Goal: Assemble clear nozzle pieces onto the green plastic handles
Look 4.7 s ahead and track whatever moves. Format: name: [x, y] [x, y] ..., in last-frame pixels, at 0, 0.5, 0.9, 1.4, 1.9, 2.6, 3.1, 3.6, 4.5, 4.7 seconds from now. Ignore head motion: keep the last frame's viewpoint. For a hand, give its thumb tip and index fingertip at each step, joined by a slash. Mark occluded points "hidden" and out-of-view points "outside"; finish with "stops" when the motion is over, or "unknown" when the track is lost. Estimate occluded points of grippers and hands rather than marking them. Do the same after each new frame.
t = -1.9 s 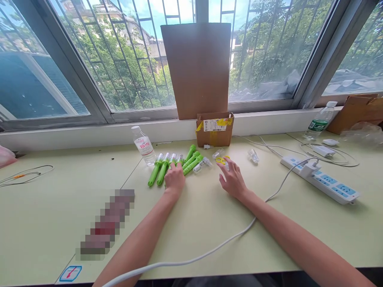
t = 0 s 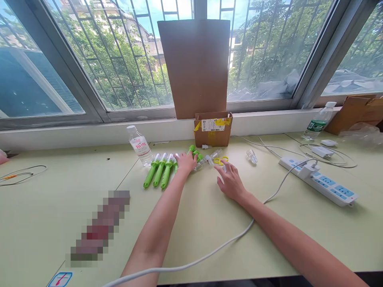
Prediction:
green plastic handle: [191, 151] [189, 148] [203, 157] [214, 169] [215, 169] [214, 166] [211, 172] stops
left hand: [196, 154]/[191, 156] [190, 152]/[190, 153] [198, 171]/[202, 168] [209, 181]/[214, 176] [209, 180]/[213, 173] [209, 179]/[211, 171] [211, 176]/[207, 174] [209, 174]/[206, 175] stops
right hand: [220, 177]/[215, 168] [219, 177]/[215, 168] [220, 178]/[215, 169] [219, 173]/[219, 173] [219, 174]/[216, 171] [224, 168]/[221, 167] [227, 168]/[224, 161] [230, 169]/[225, 161] [225, 169]/[225, 168] [224, 170]/[223, 168]

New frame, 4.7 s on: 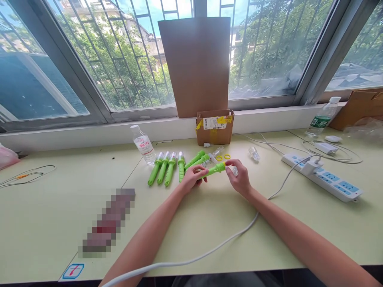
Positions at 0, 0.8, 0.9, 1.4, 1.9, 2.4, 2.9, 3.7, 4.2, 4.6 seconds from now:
green plastic handle: [214, 170] [214, 170] [214, 171] [206, 181] [206, 184] [204, 187] stops
yellow ring: [224, 166] [225, 165] [225, 165] [219, 169] [218, 169] [217, 172] stops
left hand: [209, 170]/[206, 174] [209, 171]/[206, 174] [209, 172]/[206, 175] [215, 182]/[214, 169] [216, 182]/[215, 166] [217, 183]/[216, 170] [217, 183]/[216, 170] [216, 184]/[216, 171] [217, 184]/[216, 171] [215, 181]/[214, 169]
right hand: [227, 167]/[226, 165] [221, 169]/[224, 164] [221, 169]/[224, 165] [217, 174]/[218, 169] [217, 175]/[218, 171] [215, 176]/[217, 173] stops

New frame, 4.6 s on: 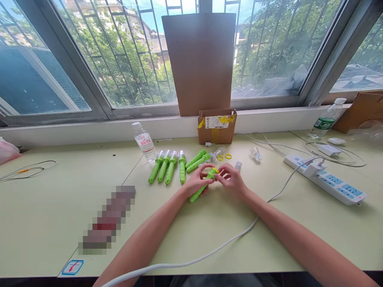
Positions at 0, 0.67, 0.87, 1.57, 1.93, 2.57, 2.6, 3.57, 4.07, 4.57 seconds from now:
green plastic handle: [203, 185] [203, 184] [203, 184] [203, 183] [202, 182] [204, 180] [204, 180] [206, 185] [206, 185] [212, 176]
yellow ring: [215, 170] [215, 168] [215, 167] [216, 167] [217, 168] [216, 167] [216, 167] [218, 169] [219, 167] [222, 165]
left hand: [215, 180]/[215, 168] [214, 176]/[214, 166] [213, 173]/[214, 166] [210, 169]/[217, 165] [210, 166]/[217, 167] [217, 174]/[212, 180] [216, 173]/[212, 181] [210, 167]/[213, 184] [215, 170]/[214, 185] [221, 181]/[214, 180]
right hand: [215, 176]/[218, 174] [214, 176]/[218, 172] [213, 177]/[218, 172] [213, 177]/[219, 171] [214, 179]/[220, 176] [215, 176]/[219, 172] [215, 176]/[219, 172] [214, 179]/[221, 173] [215, 178]/[222, 171] [217, 173]/[226, 169]

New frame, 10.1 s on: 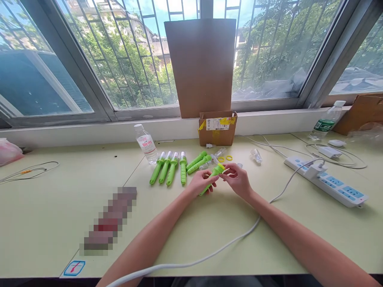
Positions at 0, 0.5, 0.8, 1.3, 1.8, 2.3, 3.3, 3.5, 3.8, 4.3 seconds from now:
left hand: [219, 176]/[215, 179] [215, 172]/[215, 182] [213, 171]/[213, 183] [213, 171]/[213, 183] [218, 177]/[215, 181] [216, 174]/[217, 182] [215, 174]/[216, 181] [218, 179]/[213, 180] [217, 174]/[215, 182] [213, 170]/[214, 182]

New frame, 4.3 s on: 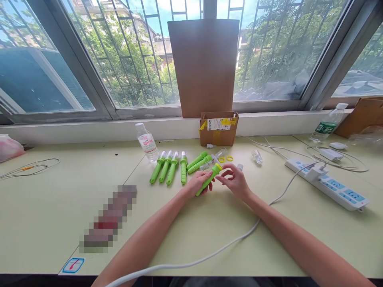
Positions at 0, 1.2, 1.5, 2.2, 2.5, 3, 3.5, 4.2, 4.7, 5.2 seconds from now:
left hand: [213, 170]/[214, 183] [215, 172]/[218, 183] [214, 172]/[217, 183] [214, 170]/[217, 184] [215, 171]/[218, 184] [221, 173]/[219, 182] [217, 171]/[216, 185] [212, 168]/[213, 186] [214, 170]/[216, 183] [217, 177]/[217, 181]

